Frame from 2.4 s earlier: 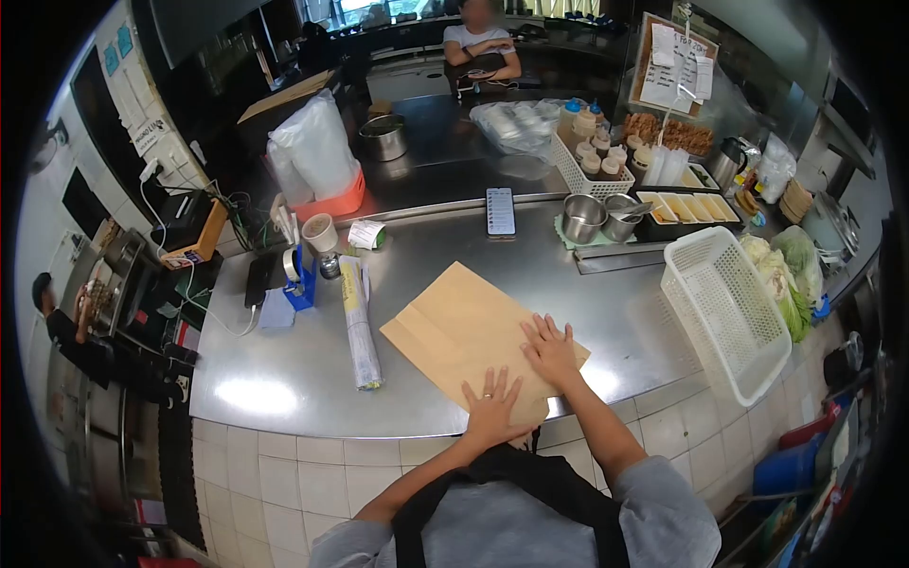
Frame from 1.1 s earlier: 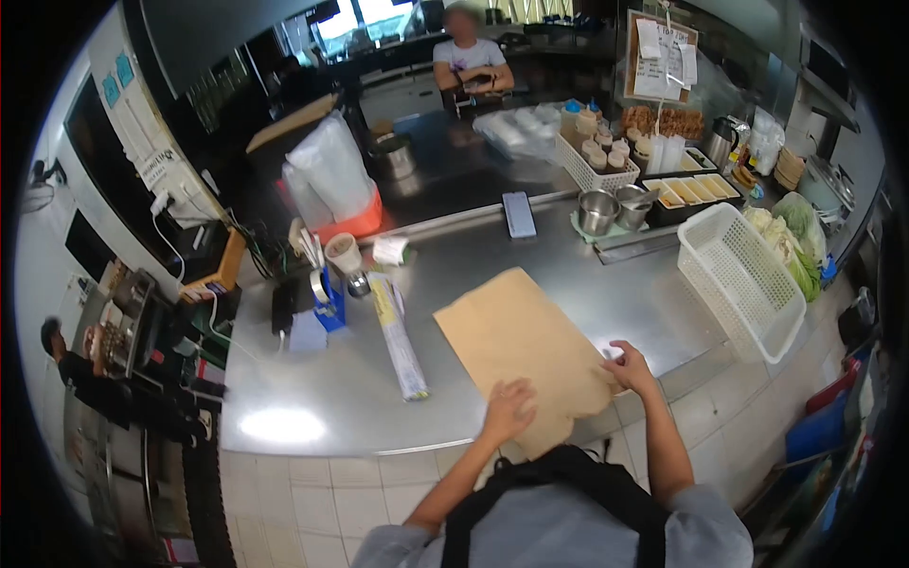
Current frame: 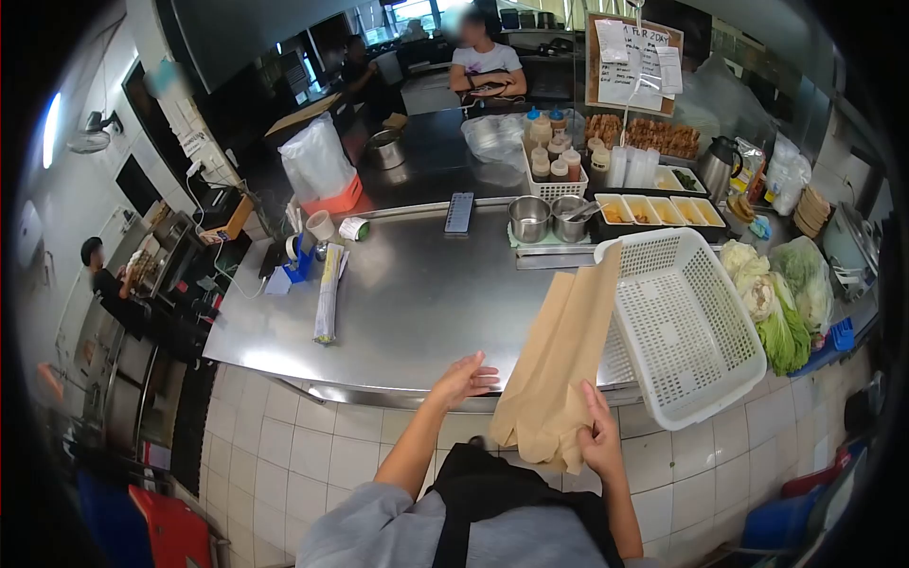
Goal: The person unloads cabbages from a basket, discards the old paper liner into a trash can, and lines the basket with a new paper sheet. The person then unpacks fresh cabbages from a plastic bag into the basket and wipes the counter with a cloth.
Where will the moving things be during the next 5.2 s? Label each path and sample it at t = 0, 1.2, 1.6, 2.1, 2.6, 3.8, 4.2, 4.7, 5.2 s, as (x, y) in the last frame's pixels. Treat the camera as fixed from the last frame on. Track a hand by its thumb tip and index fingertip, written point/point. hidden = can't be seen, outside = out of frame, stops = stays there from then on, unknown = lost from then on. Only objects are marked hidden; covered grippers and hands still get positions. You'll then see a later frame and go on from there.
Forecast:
brown paper sheet: (560, 362) (673, 324) (665, 333) (661, 336) (658, 338) (654, 333) (657, 330) (661, 320) (661, 320)
left hand: (481, 352)/(484, 359) (673, 333)/(673, 304) (655, 355)/(640, 323) (637, 348)/(637, 310) (631, 362)/(633, 312) (638, 396)/(649, 339) (634, 396)/(652, 337) (819, 341)/(834, 320) (796, 395)/(810, 376)
right hand: (584, 431)/(581, 385) (716, 331)/(711, 329) (713, 338)/(713, 341) (666, 307)/(664, 285) (662, 300)/(663, 278) (696, 378)/(669, 331) (690, 358)/(682, 321) (736, 367)/(742, 352) (739, 371)/(746, 356)

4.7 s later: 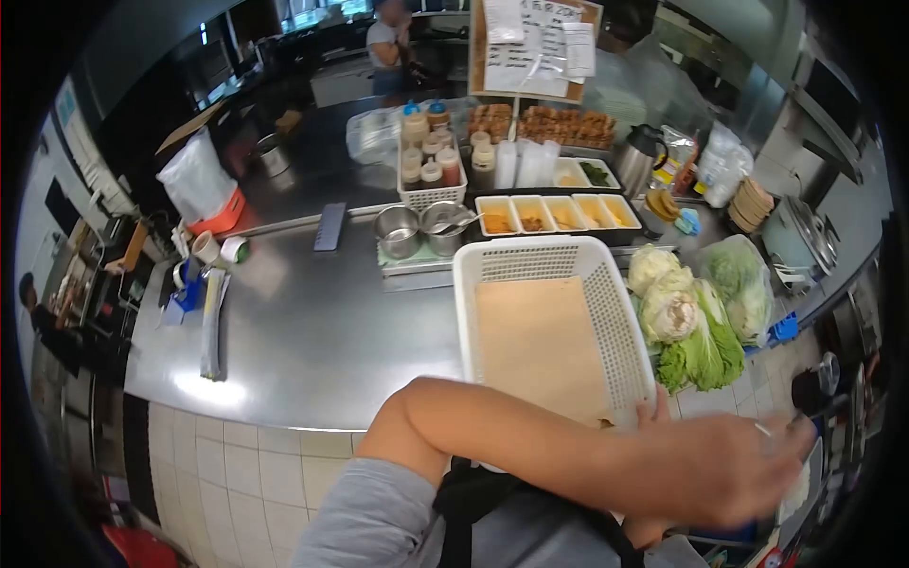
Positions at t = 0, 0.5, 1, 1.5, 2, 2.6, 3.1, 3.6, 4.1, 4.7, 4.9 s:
left hand: (725, 473)/(761, 445) outside/(666, 565) (692, 477)/(728, 464) (751, 366)/(756, 353) (776, 289)/(773, 269) (768, 268)/(768, 256) (761, 269)/(763, 269) (749, 259)/(746, 269) (744, 331)/(745, 335) (750, 338)/(741, 337) (746, 344)/(740, 345)
right hand: (641, 403)/(650, 384) (646, 405)/(655, 387) (704, 409)/(686, 392) (779, 447)/(774, 440) (787, 308)/(791, 299) (775, 268)/(773, 263) (764, 270)/(763, 269) (764, 263)/(767, 268) (761, 260)/(766, 259) (752, 276)/(748, 273) (745, 272)/(743, 273)

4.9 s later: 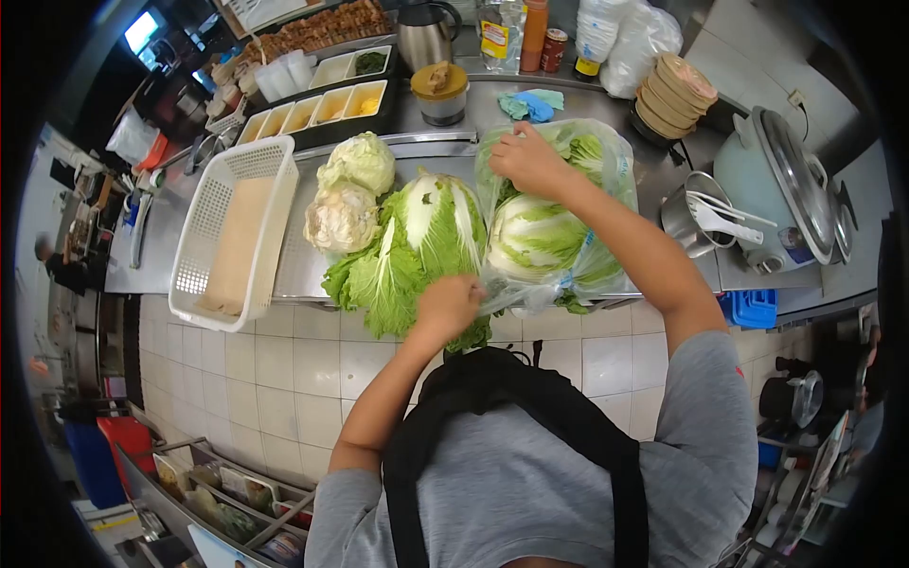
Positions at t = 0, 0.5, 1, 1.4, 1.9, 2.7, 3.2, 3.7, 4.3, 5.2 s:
clear plastic bag: (565, 213) (573, 220) (575, 207) (477, 139) stops
napa cabbage: (544, 239) (544, 239) (544, 242) (551, 243) (572, 220) (523, 189) (399, 163) (204, 138) (233, 260) (229, 285)
left hand: (482, 297)/(474, 294) (498, 314)/(489, 300) (509, 261)/(512, 189) (516, 246)/(525, 214) (576, 228)/(562, 188) (531, 150)/(517, 163) (322, 139)/(347, 110) (125, 188)/(152, 143) (207, 284)/(219, 276) (207, 306)/(201, 284)
right hand: (508, 167)/(502, 169) (511, 193)/(514, 187) (530, 303)/(538, 300) (546, 275)/(521, 274) (604, 264)/(557, 251) (568, 229)/(514, 206) (425, 204)/(382, 189) (170, 217)/(206, 172) (228, 255)/(223, 226) (240, 219)/(234, 211)

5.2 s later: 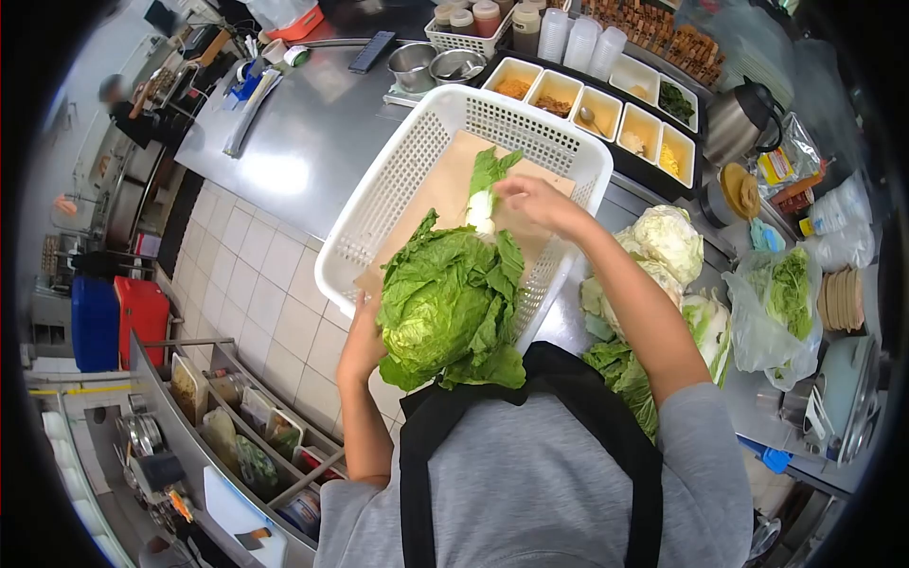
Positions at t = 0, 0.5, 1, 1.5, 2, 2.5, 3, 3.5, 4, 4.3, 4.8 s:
clear plastic bag: (777, 312) (777, 312) (777, 312) (777, 312) (777, 312) (777, 312) (788, 332) (783, 352) (783, 352) (779, 345) (770, 386)
napa cabbage: (449, 301) (440, 281) (444, 229) (435, 275) (417, 280) (448, 275) stops
left hand: (408, 325)/(398, 281) (413, 329)/(390, 278) (443, 268)/(384, 217) (395, 292)/(370, 269) (372, 289)/(359, 269) (351, 274)/(348, 250) (691, 349)/(713, 330) (811, 331)/(804, 310) (802, 341)/(808, 336) (816, 312)/(827, 301) (816, 366)/(816, 368)
right hand: (505, 219)/(486, 194) (460, 197)/(460, 204) (434, 180)/(424, 196) (435, 230)/(437, 255) (475, 193)/(478, 196) (637, 269)/(635, 247) (786, 359)/(785, 348) (791, 416)/(795, 405) (814, 366)/(817, 360) (821, 369)/(824, 365) (807, 387)/(818, 375)

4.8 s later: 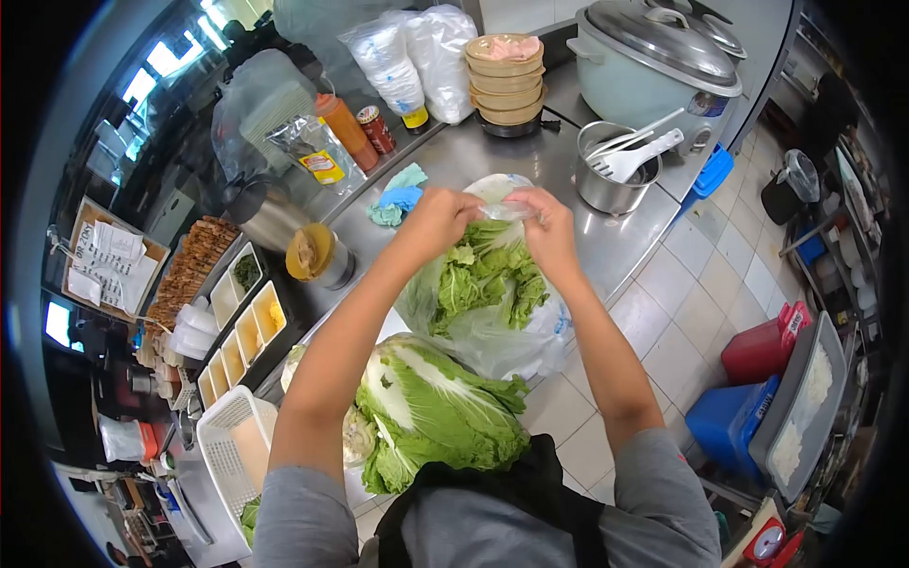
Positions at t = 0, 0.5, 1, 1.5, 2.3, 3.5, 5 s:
clear plastic bag: (497, 291) (504, 301) (510, 292) (510, 296) (520, 288) (534, 288) (532, 320)
left hand: (475, 214)/(485, 209) (442, 198)/(452, 203) (477, 216)/(457, 211) (530, 279)/(487, 213) (520, 267)/(477, 213) (527, 194)/(526, 198) (552, 294)/(568, 225)
right hand: (518, 223)/(507, 198) (538, 225)/(529, 228) (592, 206)/(575, 204) (558, 193)/(555, 177) (564, 173)/(561, 168) (582, 203)/(573, 213) (582, 241)/(580, 234)

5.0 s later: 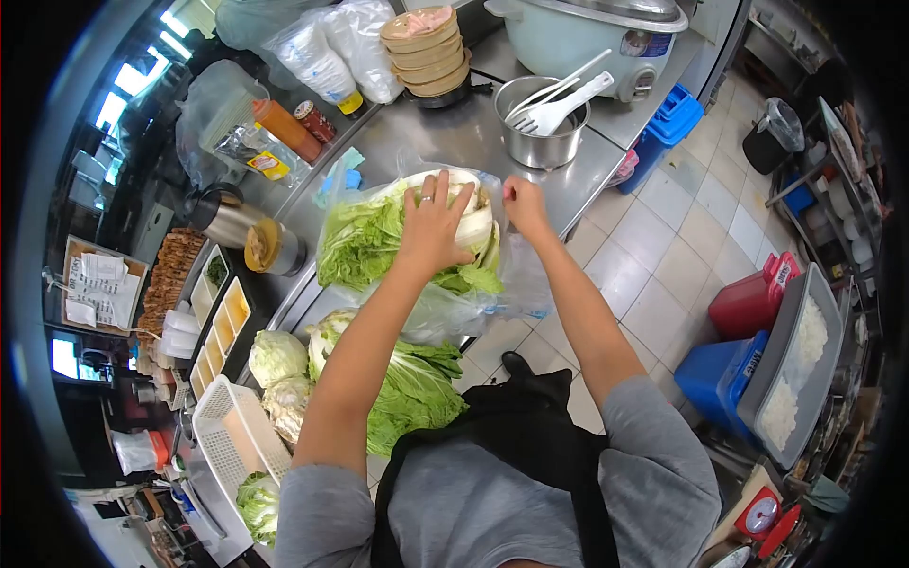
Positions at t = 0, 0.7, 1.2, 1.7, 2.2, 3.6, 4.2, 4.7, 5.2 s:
clear plastic bag: (462, 284) (492, 286) (467, 281) (469, 282) (495, 267) stops
napa cabbage: (409, 239) (411, 237) (381, 217) (381, 212) (390, 224) (392, 231) (388, 249) (389, 253) (389, 263)
left hand: (466, 257)/(471, 185) (454, 267)/(466, 195) (420, 222)/(430, 158) (457, 226)/(451, 157) (453, 244)/(458, 170) (417, 176)/(411, 170) (423, 183)/(416, 192) (429, 177)/(421, 187) (382, 193)/(396, 213)
right hand: (507, 199)/(504, 193) (488, 201)/(484, 232) (472, 184)/(457, 217) (484, 207)/(472, 226) (510, 221)/(516, 214) (439, 243)/(440, 240) (426, 280)/(448, 248) (424, 274)/(446, 243) (435, 297)/(455, 250)

